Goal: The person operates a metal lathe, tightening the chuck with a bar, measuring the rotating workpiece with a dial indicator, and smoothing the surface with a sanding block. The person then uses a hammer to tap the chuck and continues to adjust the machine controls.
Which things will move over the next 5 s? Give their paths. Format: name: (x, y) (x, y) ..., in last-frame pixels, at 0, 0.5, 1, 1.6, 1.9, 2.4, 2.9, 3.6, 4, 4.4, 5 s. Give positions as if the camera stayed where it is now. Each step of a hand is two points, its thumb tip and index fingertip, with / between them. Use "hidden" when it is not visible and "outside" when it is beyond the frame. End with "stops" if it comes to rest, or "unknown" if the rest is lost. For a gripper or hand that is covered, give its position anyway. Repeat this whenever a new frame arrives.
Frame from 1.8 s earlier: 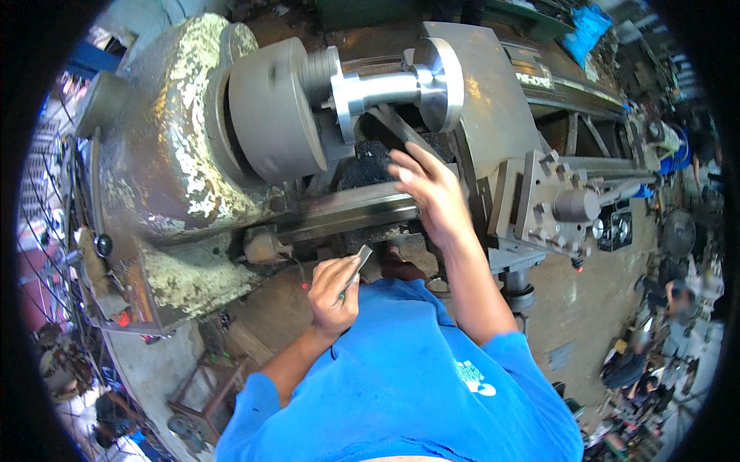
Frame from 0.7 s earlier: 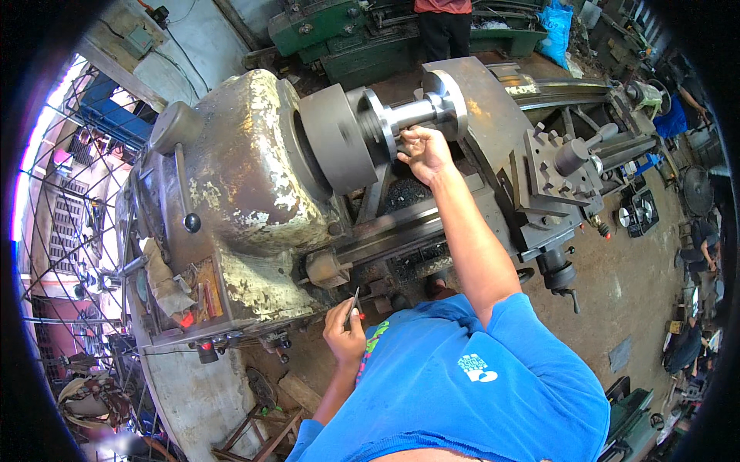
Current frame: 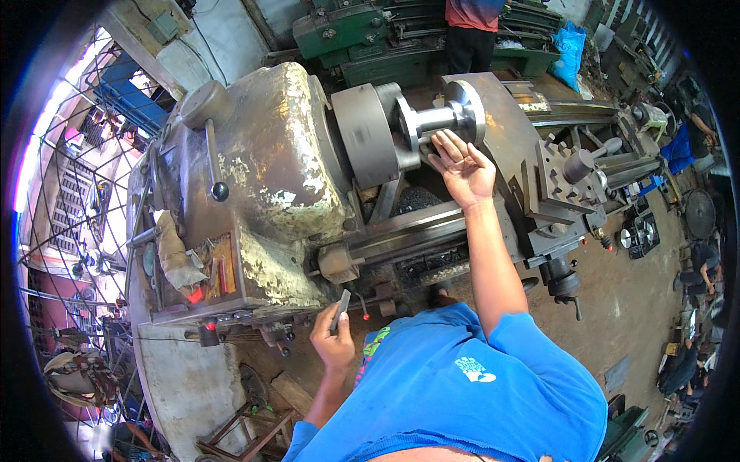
small flat metal scraper: (340, 311) (171, 293) hidden hidden hidden hidden hidden hidden hidden hidden hidden
dirty beige and orange rag: (179, 259) (179, 259) (179, 259) (114, 208) (129, 254) (419, 305) (443, 199) (436, 96) (445, 166) (448, 131) (445, 119)
left hand: (342, 314)/(339, 303) (168, 289)/(155, 282) (148, 192)/(138, 196) (105, 212)/(106, 206) (100, 230)/(100, 231) (412, 255)/(402, 252) (193, 294)/(188, 294) (195, 277)/(192, 278) (195, 281)/(193, 281) stops
right hand: (470, 143)/(447, 130) (469, 193)/(471, 181) (454, 224)/(452, 213) (451, 230)/(448, 221) (411, 262)/(402, 248) (410, 267)/(394, 240) (456, 187)/(444, 187) (437, 98)/(433, 86) (447, 148)/(446, 135) (443, 122)/(443, 117) (432, 94)/(436, 90)

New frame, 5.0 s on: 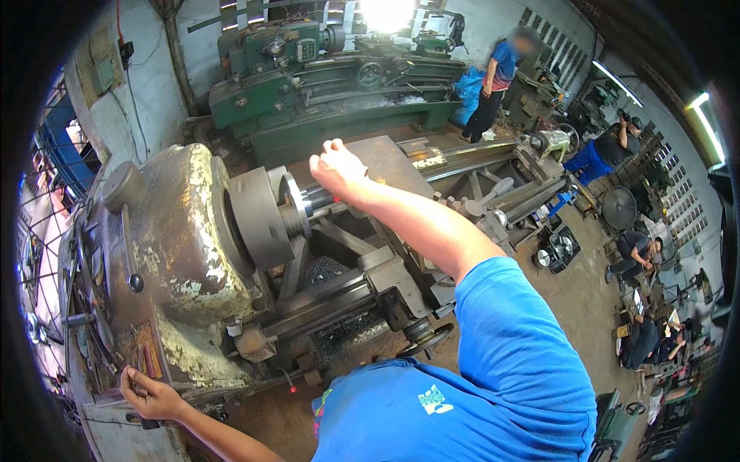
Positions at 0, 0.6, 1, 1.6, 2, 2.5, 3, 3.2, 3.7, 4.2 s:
dirty beige and orange rag: (335, 194) (339, 203) (351, 236) (325, 226) (309, 198) (311, 200) (313, 202) (312, 201) (309, 190) hidden
left hand: (127, 370)/(124, 368) (124, 360)/(125, 363) (118, 357)/(119, 360) (123, 368)/(122, 370) (122, 367)/(121, 366) stops
right hand: (323, 170)/(327, 165) (323, 178)/(326, 174) (354, 245)/(356, 230) (330, 221)/(324, 208) (314, 196)/(311, 190) (313, 183)/(315, 182) (313, 192)/(308, 183) (312, 187)/(308, 180) (303, 166)/(302, 162) (323, 178)/(320, 178)

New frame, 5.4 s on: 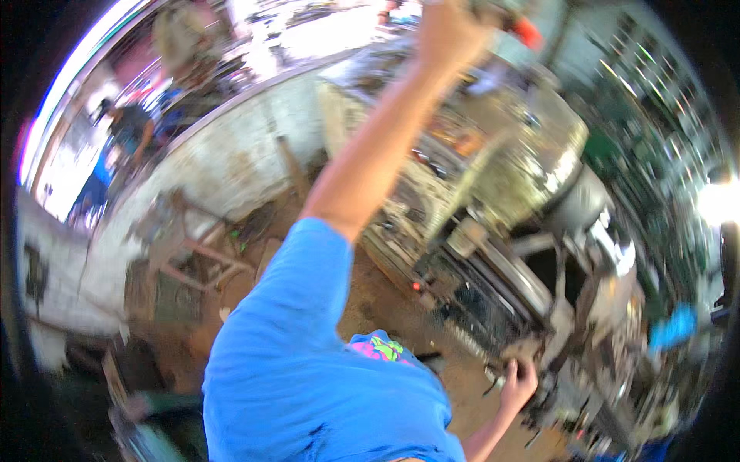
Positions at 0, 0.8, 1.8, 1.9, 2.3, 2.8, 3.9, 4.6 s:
dirty beige and orange rag: (506, 21) (477, 91) stops
lathe carriage handwheel: (499, 377) (499, 377) (499, 377) (499, 377) (499, 377) (478, 378) (498, 380) (490, 373)
cross-slide crank with round dial: (548, 410) (548, 410) (548, 410) (548, 410) (548, 410) (548, 410) (548, 410) (513, 415)
left hand: (509, 29)/(486, 2) (507, 193)/(505, 176) (460, 385)/(465, 370) (471, 390)/(468, 381) (491, 393)/(479, 392) (463, 379)/(458, 382) (475, 374)/(466, 371) (498, 420)/(494, 413)
right hand: (515, 363)/(519, 361) (476, 429)/(481, 427) (475, 454)/(476, 452) outside (490, 459)/(487, 461) (532, 459)/(529, 459) outside (525, 434)/(522, 433)

